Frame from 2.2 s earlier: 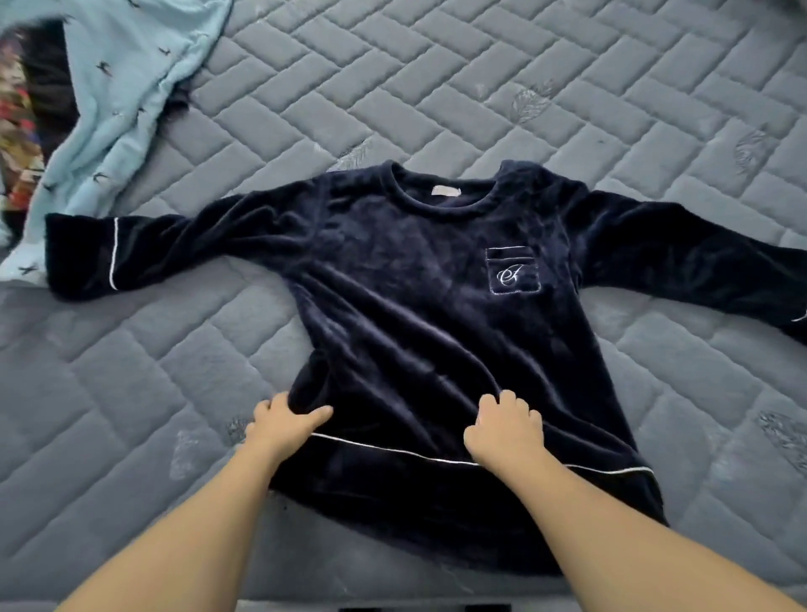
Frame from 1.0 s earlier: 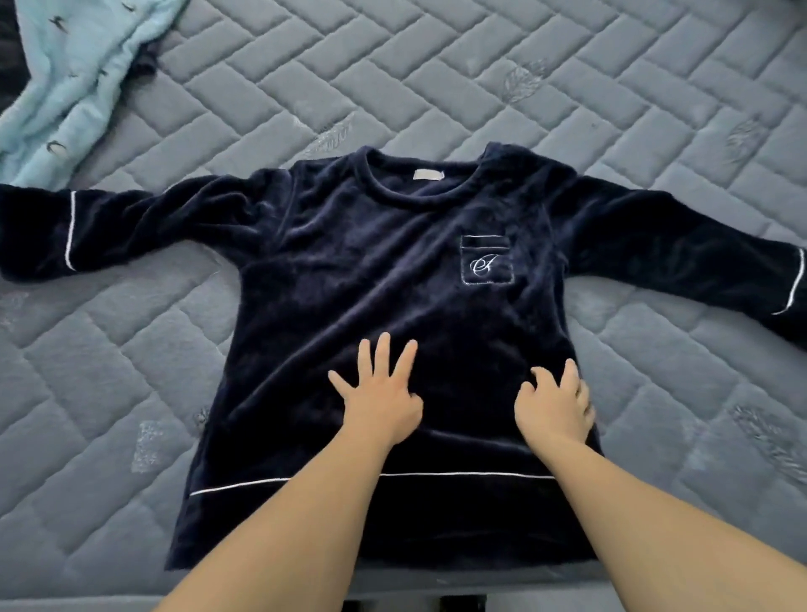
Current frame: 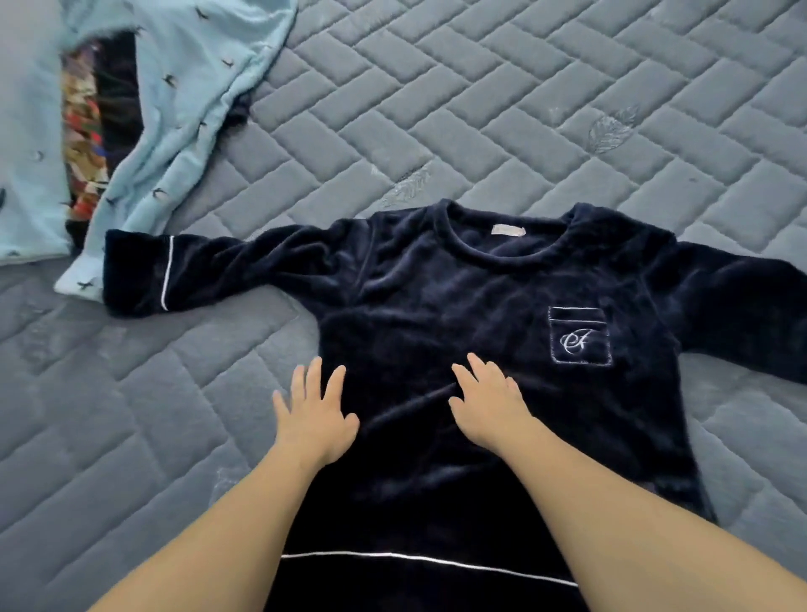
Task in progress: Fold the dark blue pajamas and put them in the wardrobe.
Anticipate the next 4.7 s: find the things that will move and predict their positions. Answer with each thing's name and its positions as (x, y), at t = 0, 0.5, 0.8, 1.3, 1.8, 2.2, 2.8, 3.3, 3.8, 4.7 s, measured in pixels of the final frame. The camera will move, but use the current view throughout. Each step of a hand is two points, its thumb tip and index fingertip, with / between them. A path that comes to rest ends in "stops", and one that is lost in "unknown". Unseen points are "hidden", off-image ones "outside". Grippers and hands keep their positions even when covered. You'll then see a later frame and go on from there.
dark blue pajama top: (498, 404) (418, 321) (367, 321) (334, 306) (404, 323) (447, 342) (498, 347) (487, 318) (485, 317) (480, 345)
left hand: (350, 410)/(337, 363) (174, 294)/(153, 319) (165, 314)/(140, 262) (93, 259)/(113, 263) (257, 279)/(267, 243) (365, 272)/(335, 236) (432, 213)/(431, 200) (422, 223)/(427, 218) (431, 214)/(434, 204) (470, 259)/(431, 228)
right hand: (453, 392)/(455, 356) (287, 295)/(300, 280) (307, 257)/(298, 219) (291, 255)/(294, 232) (352, 239)/(368, 207) (433, 238)/(466, 208) (523, 231)/(537, 221) (532, 214)/(545, 217) (529, 212)/(543, 217) (546, 262)/(566, 252)

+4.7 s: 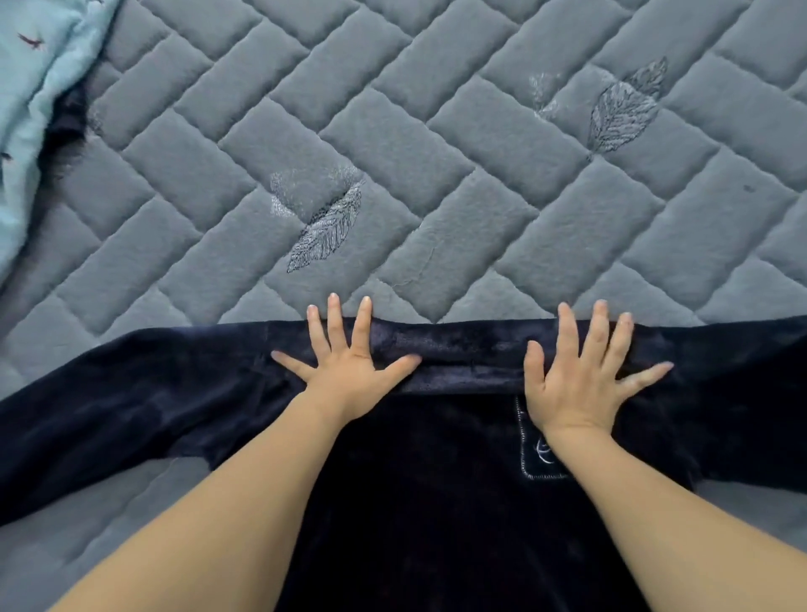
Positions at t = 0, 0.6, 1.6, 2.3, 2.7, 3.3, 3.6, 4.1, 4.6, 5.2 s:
dark blue pajama top: (441, 492) (444, 482) (276, 522) (305, 565) (506, 563) (469, 494) (535, 472) (585, 451) outside (465, 537)
left hand: (421, 355)/(366, 296) (424, 354)/(367, 291) outside/(0, 510) outside (507, 468)/(565, 414) (648, 425)/(626, 346) (750, 485)/(791, 388) (744, 478)/(794, 388) (702, 313)/(694, 349) (314, 368)/(320, 349)
right hand: (533, 343)/(561, 315) (532, 342)/(562, 315) (222, 397)/(226, 350) (386, 425)/(406, 375) (765, 414)/(700, 420) outside outside outside outside (572, 383)/(604, 328)

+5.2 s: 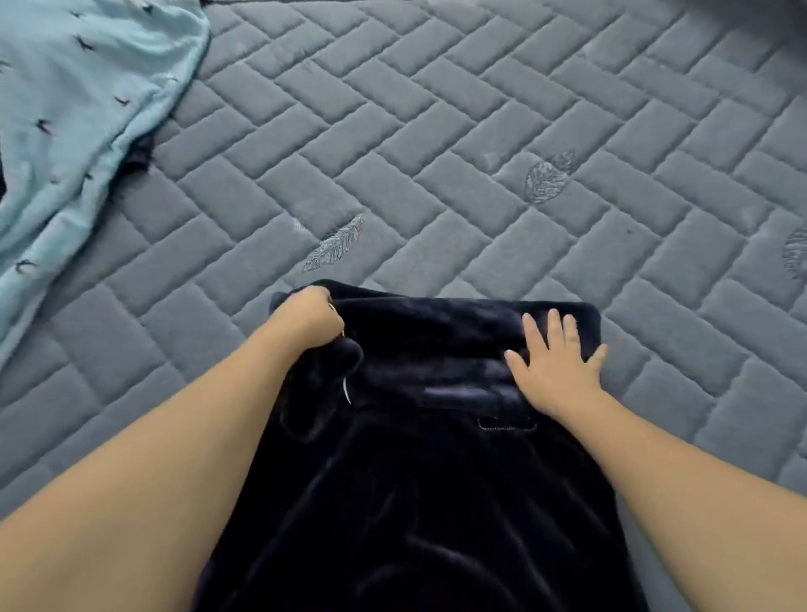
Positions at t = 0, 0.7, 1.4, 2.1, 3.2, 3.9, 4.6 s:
dark blue pajama top: (435, 461) (424, 410) (421, 428) (415, 539) (426, 535) (427, 403) (440, 389)
left hand: (328, 326)/(332, 318) (311, 349)/(333, 289) (309, 350)/(338, 290) outside/(345, 546) outside/(253, 592) (315, 330)/(320, 281) (447, 380)/(383, 300)
right hand: (512, 347)/(533, 311) (457, 349)/(474, 310) (457, 344)/(474, 309) (433, 592)/(459, 530) outside/(529, 608) (511, 318)/(517, 282) (493, 350)/(509, 309)

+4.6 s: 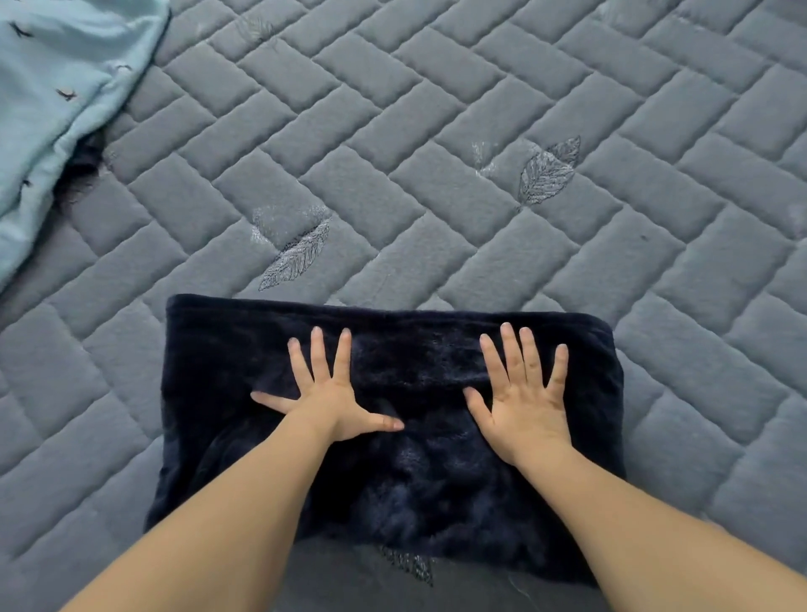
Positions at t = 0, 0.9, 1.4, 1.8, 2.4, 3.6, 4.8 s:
dark blue pajama top: (403, 435) (311, 457) (74, 515) hidden outside (197, 499) (194, 523)
left hand: (410, 426)/(341, 327) (188, 464)/(186, 449) outside unknown
right hand: (469, 387)/(491, 336) (200, 364)/(246, 325) outside/(30, 384) unknown

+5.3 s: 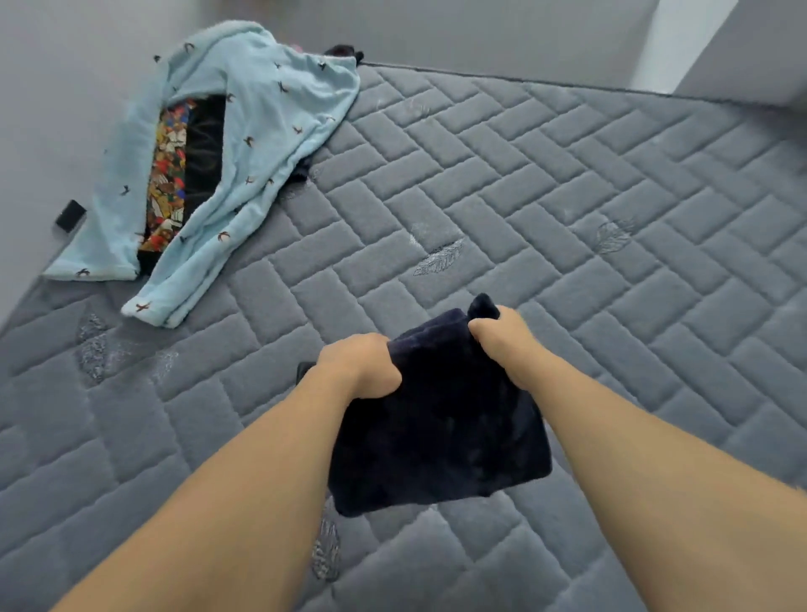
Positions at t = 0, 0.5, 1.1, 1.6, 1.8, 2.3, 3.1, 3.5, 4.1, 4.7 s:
dark blue pajama top: (435, 416) outside hidden hidden hidden hidden hidden hidden hidden hidden
left hand: (384, 370)/(393, 367) outside unknown

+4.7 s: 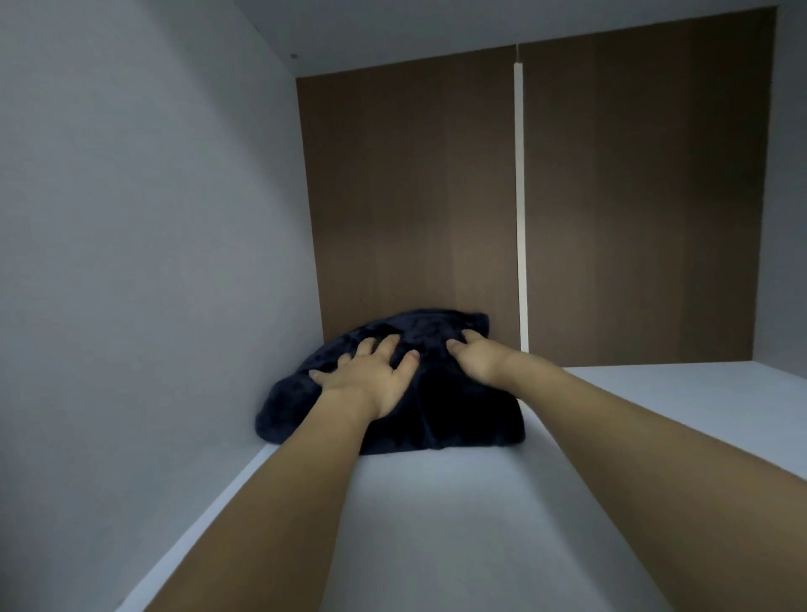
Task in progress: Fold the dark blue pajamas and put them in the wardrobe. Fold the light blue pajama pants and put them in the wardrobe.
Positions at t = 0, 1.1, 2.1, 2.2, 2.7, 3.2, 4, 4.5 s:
dark blue pajama top: (410, 385) (571, 537) hidden hidden hidden hidden hidden hidden

